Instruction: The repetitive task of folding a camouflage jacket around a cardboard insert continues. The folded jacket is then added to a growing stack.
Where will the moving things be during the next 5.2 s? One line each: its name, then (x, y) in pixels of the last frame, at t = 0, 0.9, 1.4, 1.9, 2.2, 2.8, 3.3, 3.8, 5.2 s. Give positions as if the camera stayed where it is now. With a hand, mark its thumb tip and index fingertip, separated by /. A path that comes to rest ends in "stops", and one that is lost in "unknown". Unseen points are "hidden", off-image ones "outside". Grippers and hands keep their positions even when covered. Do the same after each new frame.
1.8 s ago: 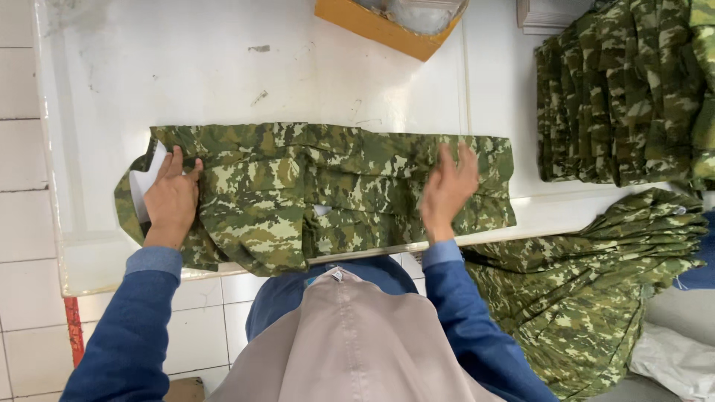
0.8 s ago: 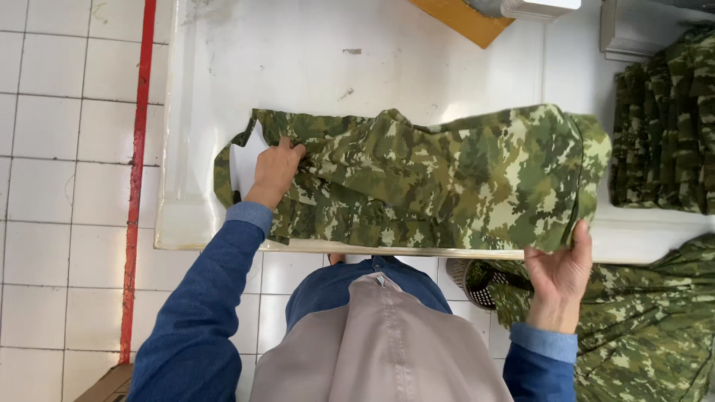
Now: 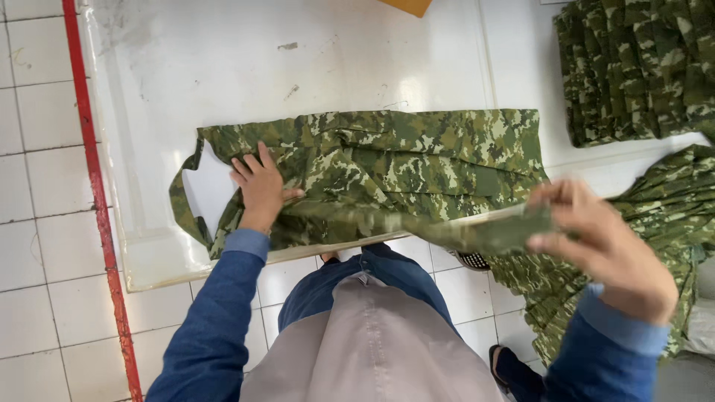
camouflage jacket: (363, 179) (384, 175) (357, 179) (339, 179) (320, 191) (298, 190) (341, 175) (344, 177) (276, 226)
left hand: (306, 198)/(258, 150) (315, 175)/(305, 189) (271, 199)/(273, 203) (258, 195)/(256, 205) (262, 200)/(262, 205) (269, 212)/(269, 228) (262, 213)/(270, 215) (232, 224)/(225, 226) (184, 227)/(187, 214)
right hand: (537, 254)/(521, 255) (347, 136)/(340, 135) (285, 213)/(292, 211) (289, 224)/(290, 219) (233, 154)/(211, 133) (237, 183)/(235, 164) (276, 226)/(279, 225) (276, 235)/(276, 235) (195, 211)/(200, 213)

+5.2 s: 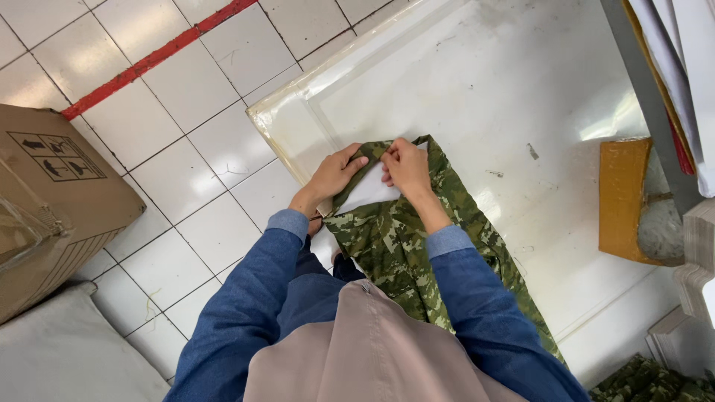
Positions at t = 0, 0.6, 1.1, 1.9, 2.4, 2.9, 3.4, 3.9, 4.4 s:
camouflage jacket: (408, 246) (427, 243) (470, 252) (481, 266) (504, 285) (486, 269) (472, 235) (501, 276) (503, 271)
left hand: (368, 161)/(375, 152) (372, 157)/(379, 152) (386, 167)/(381, 142) (411, 193)/(400, 194) (420, 199)/(405, 189) (418, 205)/(401, 204) (403, 200)/(391, 196) (407, 208)/(401, 198) (400, 201)/(400, 197)
right hand: (385, 162)/(383, 166) (404, 166)/(407, 169) (417, 205)/(428, 197) (399, 222)/(404, 223) (436, 180)/(452, 149) (705, 209)/(708, 192) (634, 218)/(629, 216) (427, 209)/(424, 204) (422, 193)/(417, 190)

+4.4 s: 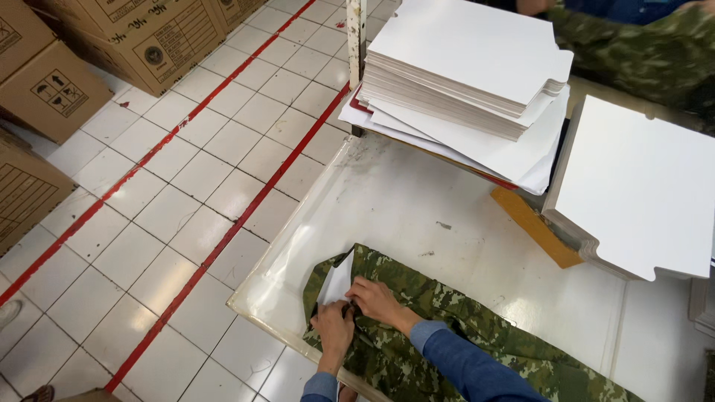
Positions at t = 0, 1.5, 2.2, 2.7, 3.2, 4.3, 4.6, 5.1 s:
camouflage jacket: (458, 329) (462, 359) (382, 311) (418, 300) (415, 302) (450, 352) stops
left hand: (349, 315)/(349, 311) (450, 390)/(456, 326) (385, 372)/(379, 369) (381, 370)/(375, 370) (370, 360)/(365, 353) (437, 318)/(425, 324) (435, 307)/(427, 315) (425, 300)/(417, 299)
right hand: (356, 300)/(350, 299) outside (315, 296)/(322, 279) (481, 378)/(490, 362) (456, 377)/(461, 379) (478, 333)/(504, 333) (488, 325)/(493, 324) (498, 315)/(496, 336)

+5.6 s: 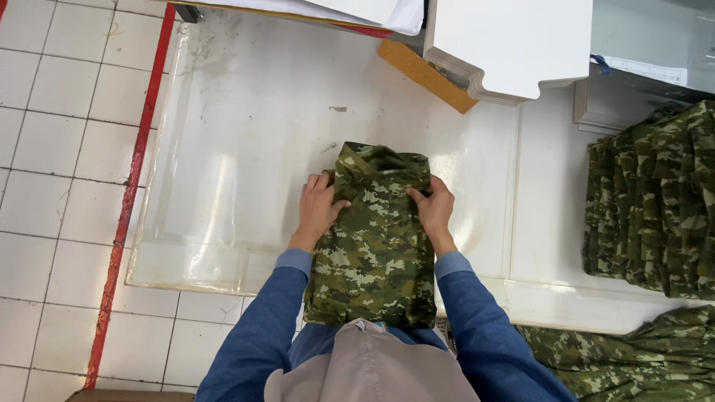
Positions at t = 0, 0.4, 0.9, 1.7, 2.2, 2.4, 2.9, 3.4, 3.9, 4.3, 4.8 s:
camouflage jacket: (374, 237) (373, 231) (376, 236) (378, 231) (415, 231) (419, 221) (423, 199) (419, 205) (434, 238) (446, 242) (445, 241)
white cardboard insert: hidden hidden (384, 165) (382, 162) (372, 178) (371, 179) (381, 177) (378, 181) (381, 189) stops
small clear plastic clip: hidden hidden hidden hidden hidden hidden hidden hidden (441, 212) (362, 220) (352, 221)
left hand: (351, 205)/(339, 197) (337, 170)/(332, 176) (360, 198)/(351, 180) (350, 184)/(346, 170) (353, 220)/(339, 219) (360, 224)/(346, 225) (366, 224)/(358, 225) (365, 227)/(355, 227) (363, 228)/(358, 230) (357, 234)/(360, 235) (354, 236)/(357, 237)
right hand: (410, 194)/(420, 184) (408, 197)/(417, 175) (420, 213)/(424, 188) (411, 182)/(440, 182) (418, 143)/(421, 157) (441, 116)/(438, 126) (473, 75)/(477, 55) (471, 97)/(488, 82) (440, 223)/(442, 213) (364, 229)/(362, 220) (356, 226)/(357, 226)

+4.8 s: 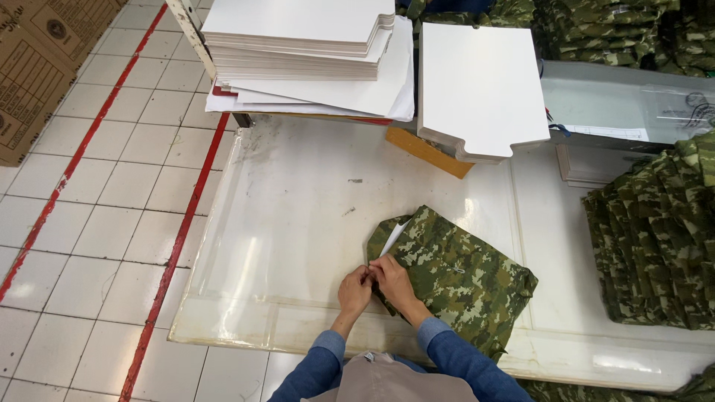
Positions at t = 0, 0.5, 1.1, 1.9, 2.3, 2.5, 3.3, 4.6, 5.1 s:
camouflage jacket: (452, 281) (439, 271) (412, 276) (412, 276) (411, 277) (414, 280) (412, 280) (419, 275) (400, 269)
white cardboard insert: (392, 238) (379, 232) (360, 236) hidden hidden hidden hidden hidden hidden
left hand: (370, 281)/(374, 283) (358, 275)/(351, 265) (363, 256)/(355, 248) (382, 234)/(372, 230) (379, 235)/(373, 233) (376, 232)/(374, 227) (372, 229)/(369, 221) (370, 230)/(370, 229) (351, 213)/(355, 208)
right hand: (372, 272)/(373, 272) (391, 286)/(384, 277) (412, 275)/(414, 271) (395, 223)/(393, 222) (395, 227)/(391, 224) (394, 226)/(393, 228) (381, 218)/(379, 213) (487, 283)/(504, 279) (429, 337)/(424, 332)

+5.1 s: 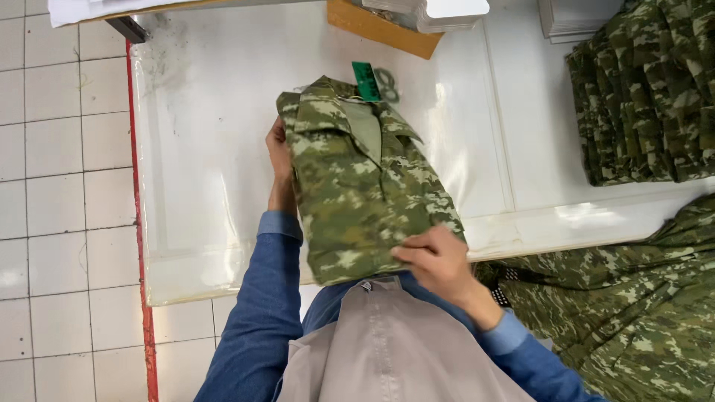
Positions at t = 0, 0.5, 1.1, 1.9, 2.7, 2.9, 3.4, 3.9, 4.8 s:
camouflage jacket: (366, 184) (369, 186) (368, 187) (368, 169) (363, 172) (364, 181) (492, 172) outside outside
green tag with clear accessory bag: (373, 83) (356, 82) (355, 83) (359, 74) (381, 114) (362, 133) (523, 119) hidden hidden
left hand: (297, 128)/(301, 120) (327, 235)/(314, 238) (361, 124)/(359, 121) (354, 85)/(355, 96) (281, 207)/(295, 223) (293, 192)/(303, 207) (459, 150)/(428, 171) outside (637, 263)/(636, 263)
right hand: (408, 253)/(402, 250) (417, 233)/(440, 212) (380, 119)/(373, 103) (362, 86)/(363, 109) (383, 153)/(401, 139) (399, 271)/(397, 272) (513, 254)/(513, 242) outside (594, 320)/(602, 322)

